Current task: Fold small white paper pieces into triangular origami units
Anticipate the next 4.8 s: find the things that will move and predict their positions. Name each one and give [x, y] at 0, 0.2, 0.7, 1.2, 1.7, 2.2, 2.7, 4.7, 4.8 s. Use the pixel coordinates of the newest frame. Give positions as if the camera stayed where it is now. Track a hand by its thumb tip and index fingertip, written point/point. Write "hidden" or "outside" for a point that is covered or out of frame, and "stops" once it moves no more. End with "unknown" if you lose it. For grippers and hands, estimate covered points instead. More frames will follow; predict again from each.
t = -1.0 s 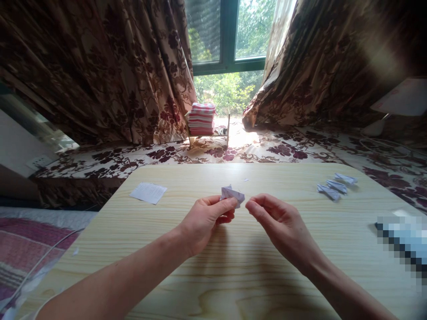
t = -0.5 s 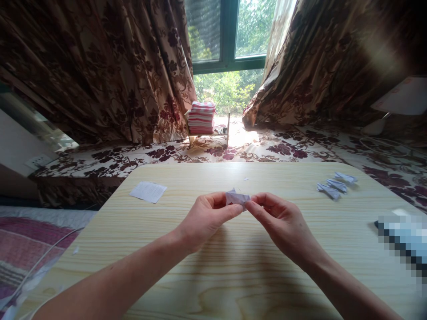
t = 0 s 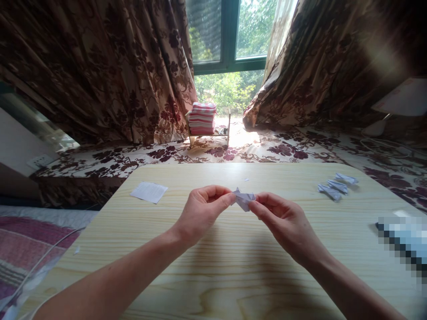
folded white paper origami unit: [243, 199] [243, 200] [245, 206] [237, 197] [245, 205] [247, 208] [237, 203] [358, 166] [356, 168]
left hand: [239, 196]/[238, 199] [240, 196]/[238, 201] [242, 201]/[243, 210] [233, 192]/[229, 205] [238, 199]/[241, 204] [241, 202]/[243, 206] [237, 197]/[230, 209] [248, 210]/[247, 223] [247, 211]/[247, 224]
right hand: [248, 202]/[246, 208] [248, 202]/[245, 209] [246, 206]/[245, 216] [257, 197]/[255, 197] [257, 194]/[251, 204] [256, 196]/[255, 210] [254, 209]/[243, 203] [364, 167]/[365, 160] [366, 166]/[367, 160]

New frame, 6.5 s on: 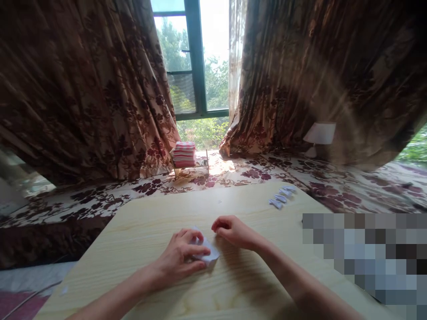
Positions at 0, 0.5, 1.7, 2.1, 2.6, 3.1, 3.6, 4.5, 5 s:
small white paper sheet: [206, 250] [214, 232] [215, 233] [217, 232] [216, 230] [215, 229] [215, 228] [213, 223] [216, 230]
left hand: [204, 263]/[212, 255] [211, 214]/[215, 220] [206, 211]/[211, 226] [211, 216]/[215, 225] [211, 217]/[215, 225] [211, 216]/[215, 222] [211, 216]/[214, 223] [207, 211]/[211, 218] [212, 218]/[213, 224]
right hand: [211, 226]/[210, 226] [213, 211]/[217, 222] [219, 225]/[210, 228] [213, 220]/[214, 224] [212, 218]/[215, 221] [214, 215]/[214, 218] [215, 213]/[217, 215] [215, 214]/[218, 225] [215, 217]/[215, 222]

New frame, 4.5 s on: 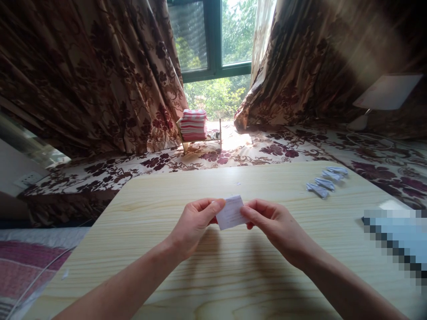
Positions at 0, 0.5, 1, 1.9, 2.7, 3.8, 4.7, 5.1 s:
small white paper sheet: [231, 213] [236, 223] [240, 237] [241, 226] [240, 231] [249, 214] [237, 222] [237, 224]
left hand: [227, 202]/[231, 210] [234, 212]/[234, 220] [238, 221]/[238, 233] [229, 213]/[228, 224] [232, 220]/[235, 234] [215, 206]/[218, 214] [236, 223]/[238, 234] [230, 223]/[233, 232]
right hand: [239, 207]/[241, 220] [238, 211]/[236, 217] [239, 219]/[239, 229] [244, 208]/[245, 216] [238, 219]/[237, 229] [253, 198]/[253, 206] [239, 220]/[233, 218] [242, 222]/[233, 226]

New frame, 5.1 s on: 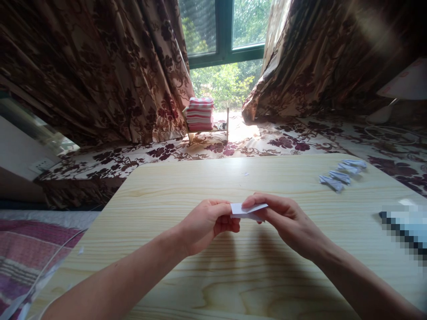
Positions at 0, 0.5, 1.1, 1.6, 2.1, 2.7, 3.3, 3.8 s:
small white paper sheet: [248, 211] [247, 210] [248, 207] [247, 205] [244, 200] [248, 199] [246, 204] [246, 206]
left hand: [240, 210]/[243, 219] [234, 209]/[239, 216] [243, 207]/[245, 216] [244, 207]/[240, 218] [240, 203]/[238, 216] [245, 205]/[249, 216] [237, 204]/[244, 192] [239, 205]/[242, 207]
right hand: [252, 209]/[243, 213] [251, 210]/[241, 212] [251, 205]/[242, 201] [251, 205]/[251, 214] [250, 200]/[253, 213] [249, 202]/[250, 200] [251, 208]/[252, 211] [248, 208]/[248, 213]

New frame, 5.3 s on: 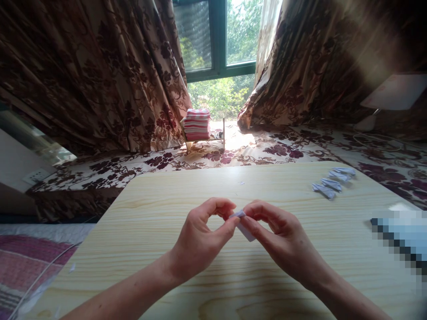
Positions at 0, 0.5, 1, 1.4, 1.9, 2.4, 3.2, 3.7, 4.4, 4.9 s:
small white paper sheet: [244, 226] [247, 224] [246, 230] [239, 229] [239, 230] [238, 238] [260, 272] [259, 266] [260, 271] [260, 265]
left hand: [238, 218]/[237, 215] [240, 218]/[243, 222] [238, 220]/[242, 228] [238, 224]/[241, 241] [236, 225]/[238, 237] [237, 234]/[236, 247] [248, 276]/[255, 266] [251, 268]/[256, 263] [245, 274]/[253, 267] [248, 266]/[254, 262]
right hand: [241, 217]/[242, 225] [245, 215]/[245, 221] [244, 216]/[244, 225] [243, 216]/[244, 225] [244, 221]/[243, 228] [242, 227]/[246, 240] [277, 276]/[262, 268] [282, 285]/[259, 265] [298, 287]/[267, 267] [281, 286]/[257, 261]

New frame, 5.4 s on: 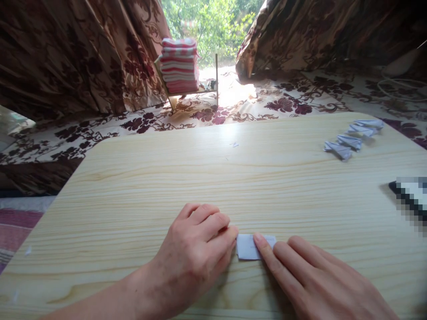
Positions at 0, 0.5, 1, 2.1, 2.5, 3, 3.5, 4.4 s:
small white paper sheet: [252, 247] [265, 248] [266, 246] [262, 247] [267, 246] [257, 252] outside outside
left hand: [234, 239]/[240, 237] [251, 248]/[255, 242] [246, 247]/[251, 239] [244, 251]/[248, 245] [245, 246]/[251, 243] [251, 253]/[245, 247] outside/[213, 314] outside
right hand: [287, 272]/[255, 244] [290, 267]/[259, 242] [308, 259]/[273, 237] [283, 268]/[254, 240] [320, 272]/[279, 241] [272, 251]/[270, 250] outside/[225, 305] outside

